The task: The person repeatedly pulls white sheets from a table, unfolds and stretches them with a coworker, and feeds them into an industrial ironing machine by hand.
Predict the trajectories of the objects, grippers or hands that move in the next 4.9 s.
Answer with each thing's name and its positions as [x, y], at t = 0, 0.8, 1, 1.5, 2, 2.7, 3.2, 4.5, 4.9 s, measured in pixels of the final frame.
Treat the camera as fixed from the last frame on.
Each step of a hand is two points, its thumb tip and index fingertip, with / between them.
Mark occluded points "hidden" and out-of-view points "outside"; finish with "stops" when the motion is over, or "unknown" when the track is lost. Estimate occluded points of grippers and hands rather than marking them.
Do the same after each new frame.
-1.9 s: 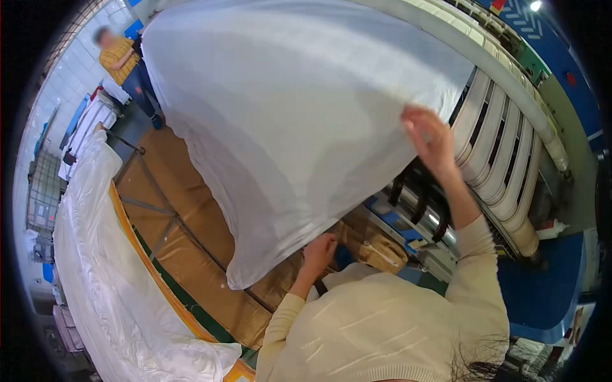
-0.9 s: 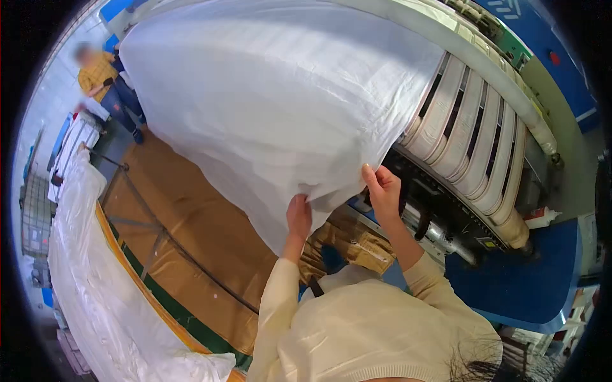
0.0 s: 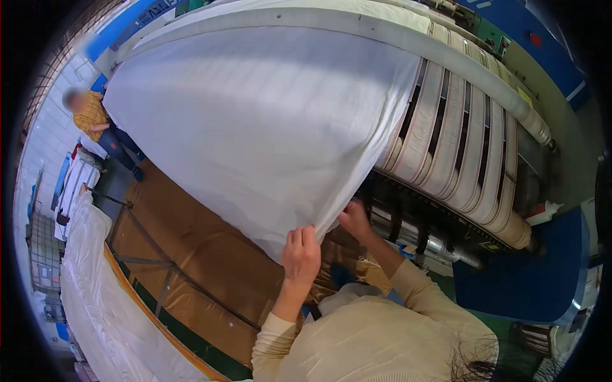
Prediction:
white sheet: [273, 129] [169, 247] [135, 344] [128, 236] [121, 200] stops
white sheet: hidden hidden hidden [158, 367] [154, 341] [151, 351] [169, 288] [172, 296] [162, 287]
left hand: [315, 240]/[315, 233] [336, 247]/[328, 253] [297, 283]/[294, 288] [234, 368]/[236, 370] outside [170, 312]/[170, 321] [237, 343]/[227, 356] [208, 347]/[191, 337] outside
right hand: [332, 210]/[330, 204] [380, 196]/[378, 192] [392, 176]/[383, 177] [380, 147]/[393, 157] [393, 160]/[394, 159] [257, 314]/[228, 303] [198, 195]/[181, 204] [280, 204]/[272, 211] [323, 155]/[314, 163]

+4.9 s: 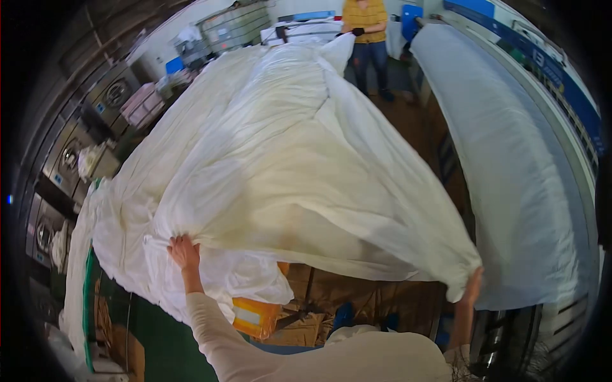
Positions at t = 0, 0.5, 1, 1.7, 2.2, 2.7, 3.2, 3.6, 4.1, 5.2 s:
white sheet: [311, 172] [321, 182] [403, 209] [405, 193] [399, 180] [388, 170] [465, 202] [476, 190] [478, 194] [484, 217]
left hand: [198, 247]/[187, 239] [304, 256]/[300, 244] [312, 280]/[311, 281] [391, 248]/[386, 259] [382, 259]/[377, 262] [352, 265]/[349, 248] [444, 310]/[467, 287] [473, 303]/[498, 296] [487, 304]/[514, 295] [402, 310]/[405, 308]
right hand: [482, 269]/[470, 263] [429, 265]/[413, 264] [471, 264]/[454, 254] [431, 248]/[422, 245] [371, 265]/[381, 250] [350, 201]/[355, 206] [583, 252]/[576, 264] [570, 270]/[573, 273] [578, 281]/[580, 278] [489, 304]/[485, 308]

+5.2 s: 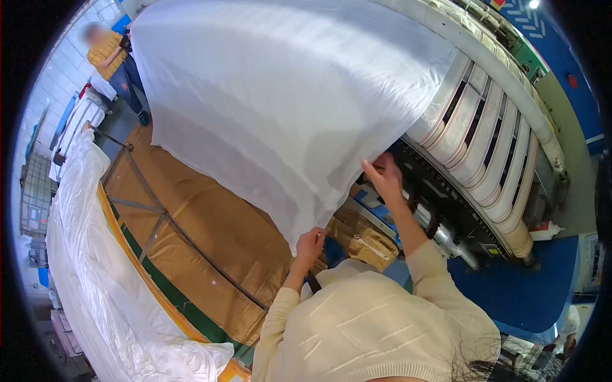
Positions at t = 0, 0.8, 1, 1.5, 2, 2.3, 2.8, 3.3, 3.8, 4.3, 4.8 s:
white sheet: [287, 110] [223, 124] [241, 104] [257, 104] [280, 100] [290, 78] [281, 75] [210, 115] [206, 111] [197, 107] [197, 107]
left hand: [322, 234]/[323, 231] [305, 221]/[306, 220] [295, 229]/[294, 227] [301, 207]/[293, 196] [317, 180]/[314, 176] [311, 184]/[312, 184] [346, 209]/[340, 206] [288, 250]/[282, 251] [200, 342]/[197, 348] outside [215, 338]/[230, 342]
right hand: [372, 157]/[375, 160] [368, 156]/[361, 160] [366, 145]/[362, 144] [344, 166]/[339, 170] [352, 157]/[350, 152] [355, 150]/[354, 146] [366, 154]/[361, 147] [350, 160]/[354, 152] [381, 141]/[379, 138] [334, 177]/[333, 175] [201, 310]/[197, 318]

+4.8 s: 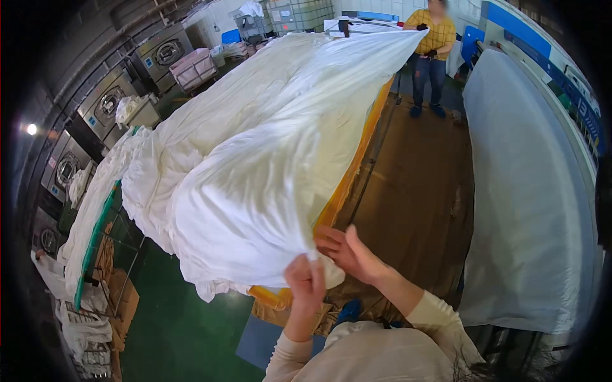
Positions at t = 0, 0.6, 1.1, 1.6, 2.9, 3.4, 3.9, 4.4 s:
white sheet: [277, 162] [300, 189] [341, 153] [326, 167] [518, 229] [440, 202] [453, 218] [478, 226]
left hand: [312, 257]/[309, 273] [206, 279]/[216, 260] [333, 267]/[340, 250] [400, 284]/[411, 259] [422, 310]/[432, 293] [291, 237]/[296, 230] [368, 289]/[371, 274] [407, 286]/[410, 278]
right hand: [337, 238]/[320, 233] [401, 245]/[393, 234] [434, 256]/[435, 248] [414, 278]/[413, 261] unknown

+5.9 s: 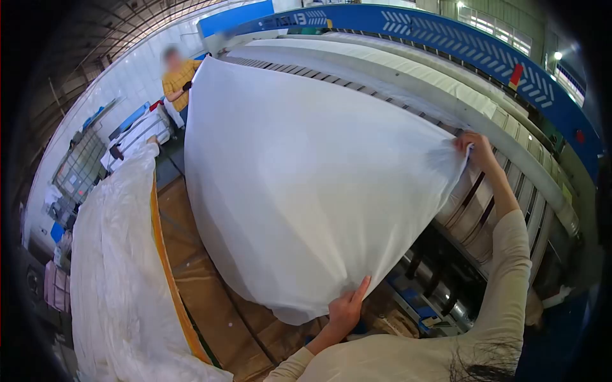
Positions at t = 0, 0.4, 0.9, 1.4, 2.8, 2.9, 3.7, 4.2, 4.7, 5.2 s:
white sheet: [311, 181] [327, 170] [350, 158] [347, 157] [285, 182] [278, 181] [265, 207] [284, 173] stops
white sheet: hidden hidden hidden hidden hidden hidden [132, 323] [140, 302] [155, 298] [154, 304]
left hand: [356, 298]/[366, 280] [357, 276]/[368, 258] [381, 256]/[389, 238] [408, 253]/[416, 228] [347, 276]/[329, 261] [323, 280]/[310, 265] [215, 342]/[203, 340] [170, 369]/[166, 375] [213, 271]/[225, 271] [222, 296]/[235, 300]
right hand: [464, 150]/[467, 150] [471, 149]/[468, 149] [473, 144]/[479, 143] [443, 172]/[445, 149] [397, 246]/[390, 238] [404, 237]/[396, 229] [407, 237]/[405, 238] [407, 254]/[405, 259] [293, 282]/[279, 262] [196, 269]/[187, 246]

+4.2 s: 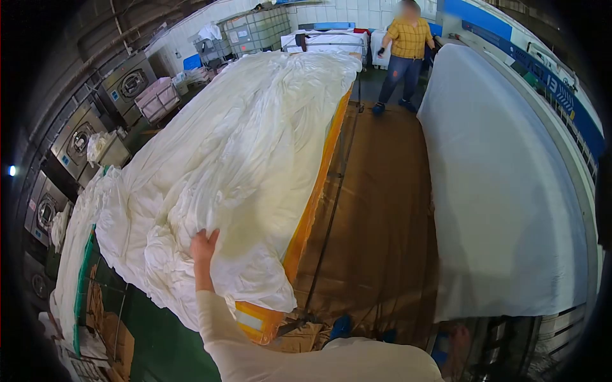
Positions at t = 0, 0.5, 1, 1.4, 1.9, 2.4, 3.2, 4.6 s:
white sheet: [249, 167] [280, 177] [272, 181] [341, 176] [307, 189] [298, 177] [441, 169] [392, 216]
left hand: [216, 233]/[206, 234] [358, 202]/[365, 210] [340, 225]/[345, 238] [308, 265]/[288, 237] [219, 267]/[200, 249] [220, 236]/[218, 229] [387, 300]/[397, 297] [324, 281]/[327, 269]
right hand: [461, 323]/[456, 325] [408, 267]/[410, 242] [343, 187]/[352, 164] [487, 205]/[477, 203] [428, 262]/[423, 267] [355, 299]/[354, 299] [457, 261]/[451, 266] [388, 309]/[388, 314]

